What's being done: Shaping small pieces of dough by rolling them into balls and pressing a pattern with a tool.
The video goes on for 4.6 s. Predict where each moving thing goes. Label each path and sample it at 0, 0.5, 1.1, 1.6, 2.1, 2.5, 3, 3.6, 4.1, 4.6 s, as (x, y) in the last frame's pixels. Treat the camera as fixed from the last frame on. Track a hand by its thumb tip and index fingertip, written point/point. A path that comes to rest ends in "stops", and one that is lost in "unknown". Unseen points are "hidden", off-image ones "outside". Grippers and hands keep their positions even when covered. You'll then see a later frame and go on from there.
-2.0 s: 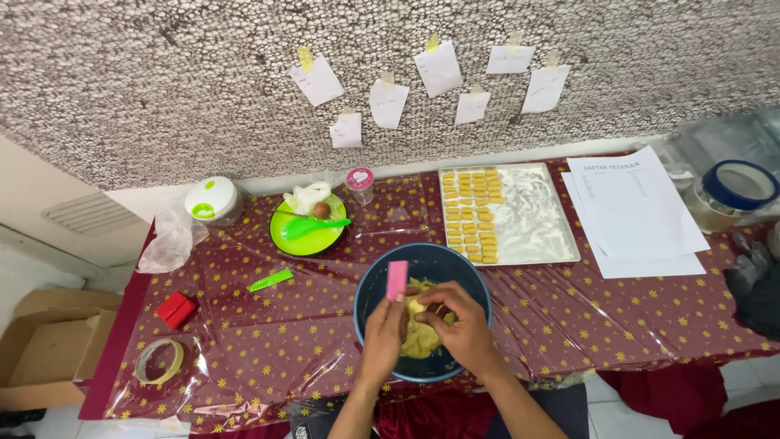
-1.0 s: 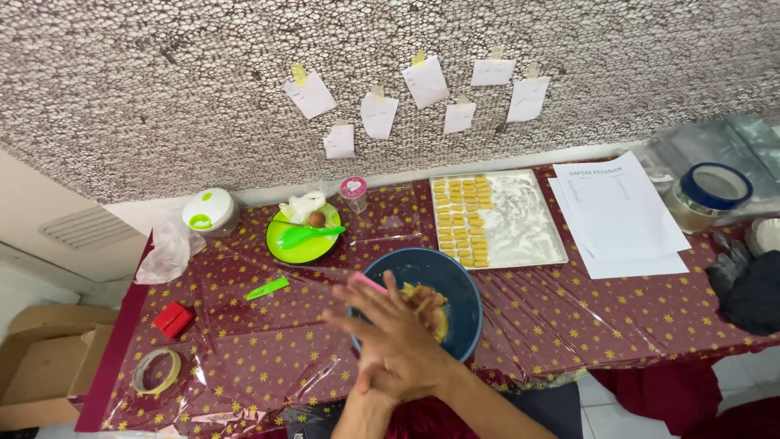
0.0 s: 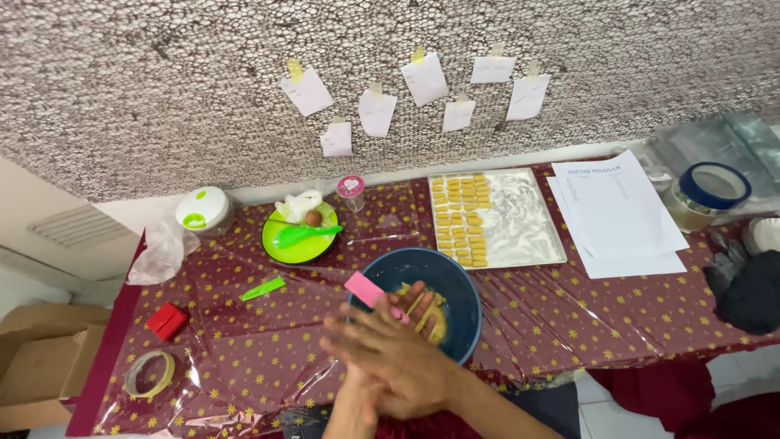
pink ridged dough paddle: (368, 293) (377, 292) (379, 293) (398, 306) (371, 291) (395, 305) (372, 302) (377, 297) (379, 307) (392, 307)
left hand: (389, 320)/(430, 311) (375, 322)/(414, 288) (357, 364)/(407, 319) (347, 366)/(321, 313) (390, 323)/(427, 301) (389, 322)/(421, 291) (383, 301)/(411, 292) (342, 313)/(377, 294) (401, 314)/(414, 313) (391, 320)/(423, 312)
right hand: (364, 411)/(323, 335) (356, 413)/(315, 338) (362, 410)/(323, 340) (356, 403)/(319, 346) (357, 388)/(324, 334) (359, 404)/(326, 331) (361, 393)/(321, 339) (358, 387)/(323, 333) (361, 419)/(320, 357) (358, 412)/(318, 338)

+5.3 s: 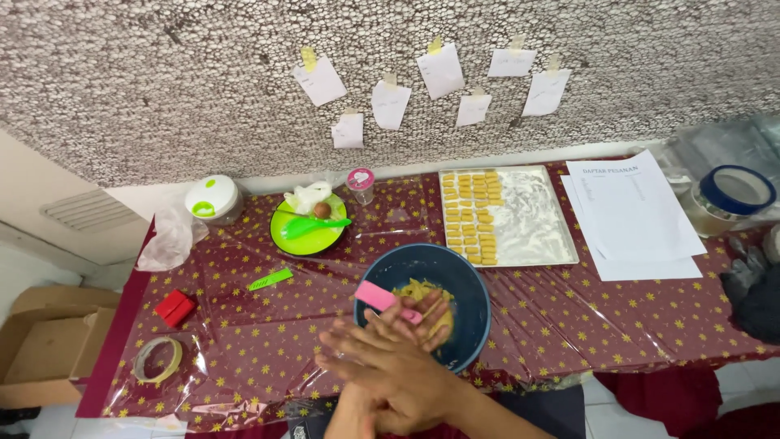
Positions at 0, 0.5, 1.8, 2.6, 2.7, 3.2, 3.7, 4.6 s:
pink ridged dough paddle: (379, 298) (398, 305) (383, 310) (384, 304) (373, 300) (358, 288) (402, 284) (408, 287)
small piece of yellow dough: hidden hidden hidden (408, 338) (398, 329) (416, 310) (412, 297) (411, 298)
left hand: (400, 300)/(441, 294) (384, 304)/(403, 298) (396, 311)/(412, 315) (405, 305)/(427, 302) (394, 296)/(407, 302) (384, 293)/(397, 282) (405, 308)/(403, 288) (407, 304)/(415, 295)
right hand: (360, 407)/(321, 348) (365, 394)/(330, 326) (354, 420)/(316, 367) (411, 328)/(389, 287) (428, 304)/(406, 286) (413, 320)/(410, 300) (415, 303)/(412, 291) (414, 305)/(419, 272)

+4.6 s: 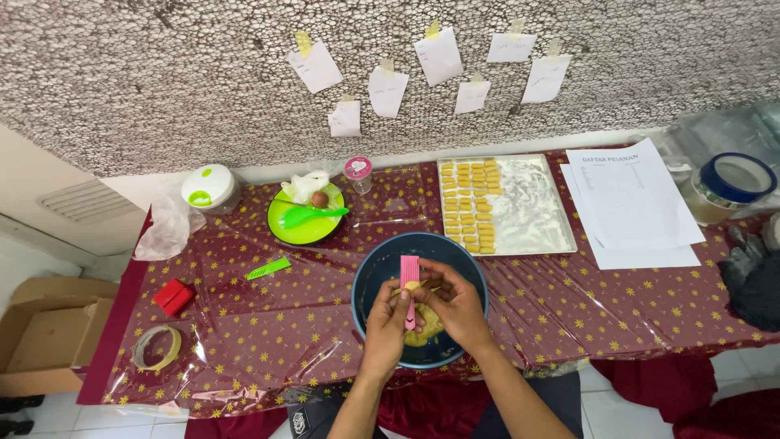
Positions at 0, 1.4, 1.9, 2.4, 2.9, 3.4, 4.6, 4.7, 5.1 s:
pink ridged dough paddle: (409, 276) (423, 277) stops
left hand: (408, 292)/(416, 284) (417, 299)/(424, 287) (423, 302)/(427, 289) (421, 299)/(419, 289) stops
right hand: (415, 293)/(420, 261) (420, 290)/(417, 285) (421, 288)/(423, 288) (422, 289)/(421, 286) (418, 292)/(418, 286) (419, 293)/(418, 284) (422, 292)/(418, 280) (422, 291)/(419, 287) (425, 288)/(423, 291)

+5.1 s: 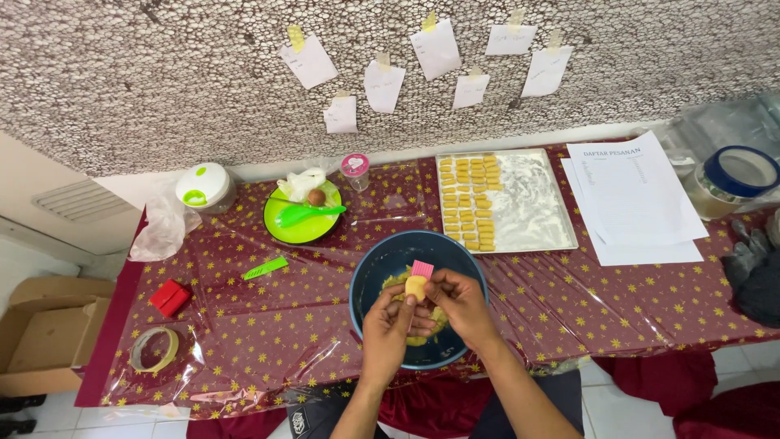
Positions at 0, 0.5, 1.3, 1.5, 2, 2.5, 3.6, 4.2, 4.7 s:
pink ridged dough paddle: (422, 272) (429, 275) (431, 274) (425, 271) (427, 274) (425, 276) (425, 275) (431, 277) (437, 280)
left hand: (413, 299)/(417, 287) (420, 305)/(424, 294) (422, 306)/(425, 289) (420, 303)/(424, 285) (416, 303)/(423, 285) (410, 297)/(419, 290) (412, 301)/(418, 289) (421, 307)/(425, 298) (423, 305)/(427, 301)
right hand: (424, 287)/(421, 290) (416, 292)/(422, 289) (420, 292)/(421, 289) (419, 291)/(417, 284) (421, 288)/(423, 287) (421, 296)/(419, 263) (423, 296)/(422, 265) (418, 295)/(422, 277) (426, 287)/(424, 285)

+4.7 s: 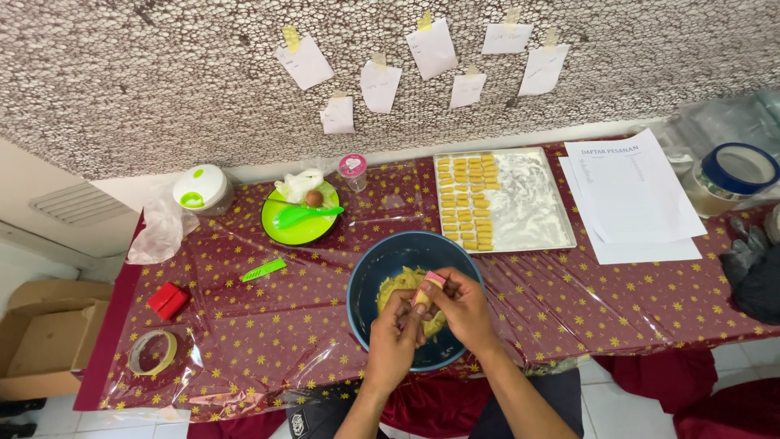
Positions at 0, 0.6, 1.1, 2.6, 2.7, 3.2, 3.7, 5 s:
pink ridged dough paddle: (434, 280) (428, 276) (430, 281) (418, 286) stops
right hand: (423, 287)/(421, 286) (423, 288)/(419, 277) (421, 288)/(419, 296) (421, 293)/(417, 271) (423, 290)/(419, 273) (428, 286)/(424, 281) (426, 287)/(420, 276) (424, 281)/(414, 280)

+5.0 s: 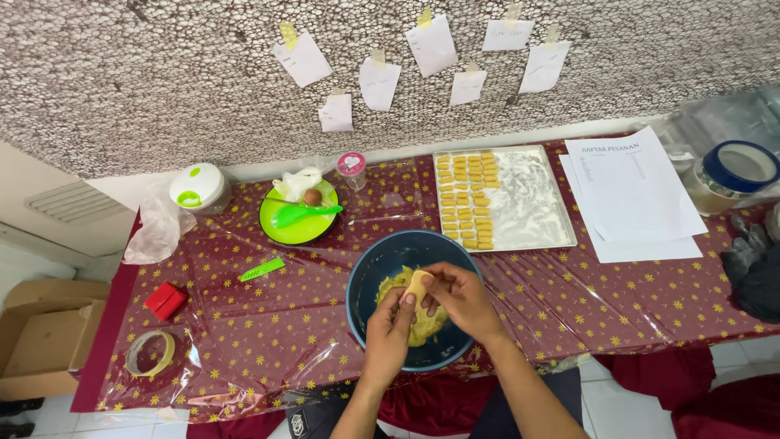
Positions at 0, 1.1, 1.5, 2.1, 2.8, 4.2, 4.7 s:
left hand: (411, 296)/(421, 302) (418, 300)/(426, 303) (417, 299)/(426, 303) (416, 299)/(428, 306) (413, 299)/(426, 304) (397, 293)/(416, 296) (412, 296)/(422, 281)
right hand: (424, 281)/(414, 279) (426, 277)/(421, 288) (421, 281)/(423, 292) (424, 279)/(428, 294) (425, 271)/(427, 293) (425, 277)/(420, 272) (417, 278)/(416, 270)

